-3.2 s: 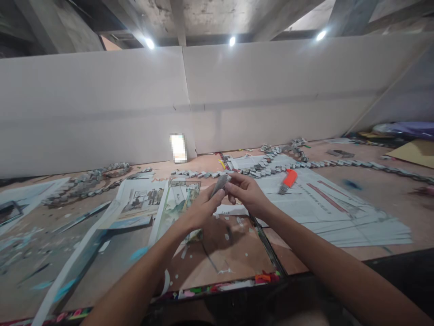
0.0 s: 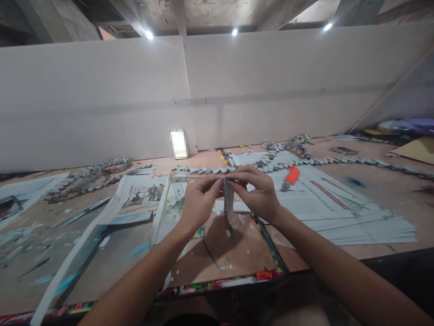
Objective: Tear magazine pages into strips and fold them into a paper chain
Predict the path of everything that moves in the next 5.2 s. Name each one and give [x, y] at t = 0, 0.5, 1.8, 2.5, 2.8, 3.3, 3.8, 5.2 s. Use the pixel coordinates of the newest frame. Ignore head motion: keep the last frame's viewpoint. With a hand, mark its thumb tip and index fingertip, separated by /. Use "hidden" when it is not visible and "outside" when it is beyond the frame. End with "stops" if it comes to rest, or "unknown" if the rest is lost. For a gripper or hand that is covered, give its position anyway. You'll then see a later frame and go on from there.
folded newspaper strip: [229, 200] [232, 202] [230, 202] [228, 200] [228, 201] [228, 191] [228, 190] [227, 178]
left hand: [224, 180]/[229, 180] [224, 181]/[230, 178] [229, 183]/[230, 183] [228, 183]/[229, 181] [228, 183]/[230, 182] [229, 188]/[231, 187] stops
right hand: [232, 182]/[226, 178] [232, 181]/[227, 178] [230, 179]/[231, 180] [230, 179]/[233, 179] [231, 177]/[231, 180] [234, 173]/[234, 177] [232, 175]/[232, 181] [230, 178]/[231, 185]

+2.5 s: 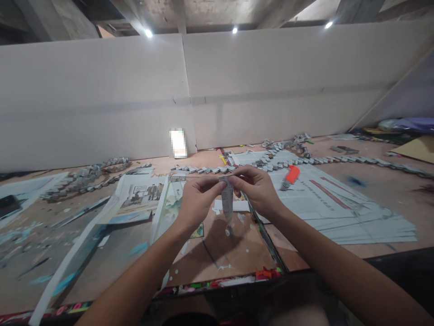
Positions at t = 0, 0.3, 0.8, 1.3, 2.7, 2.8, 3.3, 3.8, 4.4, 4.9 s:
folded newspaper strip: [227, 199] [227, 200] [227, 190] [227, 190] [226, 177] [227, 177] [221, 174] [214, 168] [212, 167] [209, 141]
left hand: [227, 183]/[228, 181] [227, 183]/[229, 181] [228, 187]/[230, 186] [226, 188]/[227, 188] [225, 188]/[228, 187] [225, 188]/[227, 188] [222, 183]/[223, 184] [215, 177]/[214, 178] [214, 171]/[213, 173] [213, 149]/[215, 141]
right hand: [229, 179]/[232, 179] [230, 176]/[231, 179] [233, 172]/[233, 176] [231, 174]/[232, 180] [229, 177]/[230, 184] [230, 176]/[230, 184] [223, 185]/[228, 194] [218, 196]/[225, 202] [216, 190]/[221, 195] [209, 140]/[212, 145]

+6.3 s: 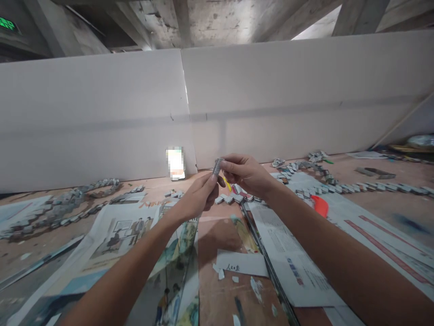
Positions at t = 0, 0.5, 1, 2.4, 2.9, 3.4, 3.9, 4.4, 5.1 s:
folded newspaper strip: [216, 171] [215, 171] [215, 171] [219, 173] [224, 166] [226, 166] [229, 162] [231, 159] [234, 159]
left hand: [217, 173]/[221, 187] [219, 174]/[221, 184] [219, 171]/[222, 185] [220, 176]/[222, 193] [219, 177]/[221, 192] [221, 177]/[221, 190] [223, 179]/[224, 193] [220, 175]/[222, 187] [223, 182]/[226, 196]
right hand: [220, 163]/[217, 166] [219, 160]/[216, 165] [221, 160]/[218, 166] [223, 161]/[223, 166] [225, 161]/[230, 171] [222, 173]/[222, 177] [233, 155]/[237, 162] [238, 150]/[242, 157] [239, 147]/[238, 155]

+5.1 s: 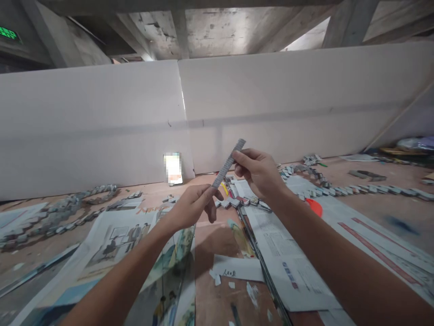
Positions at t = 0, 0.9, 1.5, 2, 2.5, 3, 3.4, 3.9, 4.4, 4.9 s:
folded newspaper strip: [228, 165] [230, 172] [215, 178] [211, 168] [211, 167] [215, 174] [214, 175] [216, 176] [216, 177] [217, 173]
left hand: [218, 187]/[222, 201] [221, 200]/[213, 220] [211, 183]/[213, 183] [207, 177]/[212, 177] [207, 185]/[209, 184] [212, 188]/[209, 182] [212, 187]/[217, 181] [212, 186]/[214, 192] [209, 187]/[211, 194] [210, 185]/[205, 198]
right hand: [232, 154]/[232, 161] [241, 150]/[244, 154] [218, 173]/[218, 169] [212, 178]/[210, 178] [211, 181]/[212, 178] [221, 168]/[221, 166] [218, 170]/[216, 172] [221, 167]/[220, 171] [220, 168]/[218, 173] [227, 161]/[225, 166]

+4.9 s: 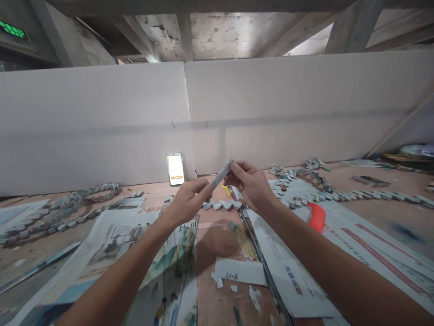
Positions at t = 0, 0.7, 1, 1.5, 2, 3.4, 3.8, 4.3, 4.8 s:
folded newspaper strip: [222, 174] [222, 177] [223, 178] [224, 178] [219, 180] [206, 178] [214, 166] [213, 162] [223, 168]
left hand: [215, 186]/[209, 199] [215, 189]/[208, 204] [214, 190]/[206, 204] [218, 186]/[217, 201] [216, 186]/[210, 204] [204, 171]/[213, 174] [213, 183]/[213, 180] [211, 183]/[212, 182] [215, 184]/[212, 185]
right hand: [232, 163]/[230, 167] [229, 166]/[228, 171] [226, 170]/[225, 177] [221, 176]/[220, 182] [223, 170]/[219, 185] [213, 199]/[202, 202] [223, 185]/[211, 183] [218, 184]/[216, 183] [217, 179]/[217, 180]

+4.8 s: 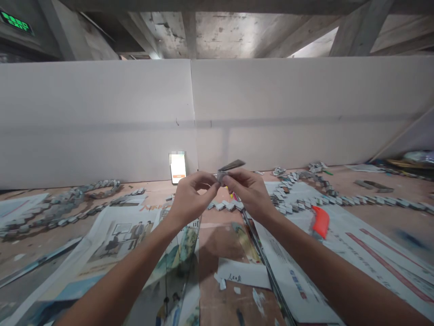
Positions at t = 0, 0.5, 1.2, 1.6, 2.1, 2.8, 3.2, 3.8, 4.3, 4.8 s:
folded newspaper strip: [229, 168] [237, 168] [236, 173] [243, 167] [241, 172] [221, 180] [218, 179] [238, 182] [235, 183] [210, 189]
left hand: [220, 184]/[218, 185] [222, 183]/[220, 180] [220, 180]/[221, 183] [221, 179]/[222, 186] [218, 180]/[220, 184] [218, 184]/[220, 175] [213, 180]/[215, 173] [216, 176]/[217, 175] [213, 177]/[212, 181] [211, 174]/[209, 179]
right hand: [223, 179]/[222, 180] [225, 176]/[224, 173] [221, 181]/[217, 181] [227, 175]/[226, 176] [227, 176]/[226, 178] [223, 179]/[224, 183] [222, 180]/[222, 183] [227, 178]/[226, 181] [223, 180]/[224, 185] [220, 198]/[213, 189]

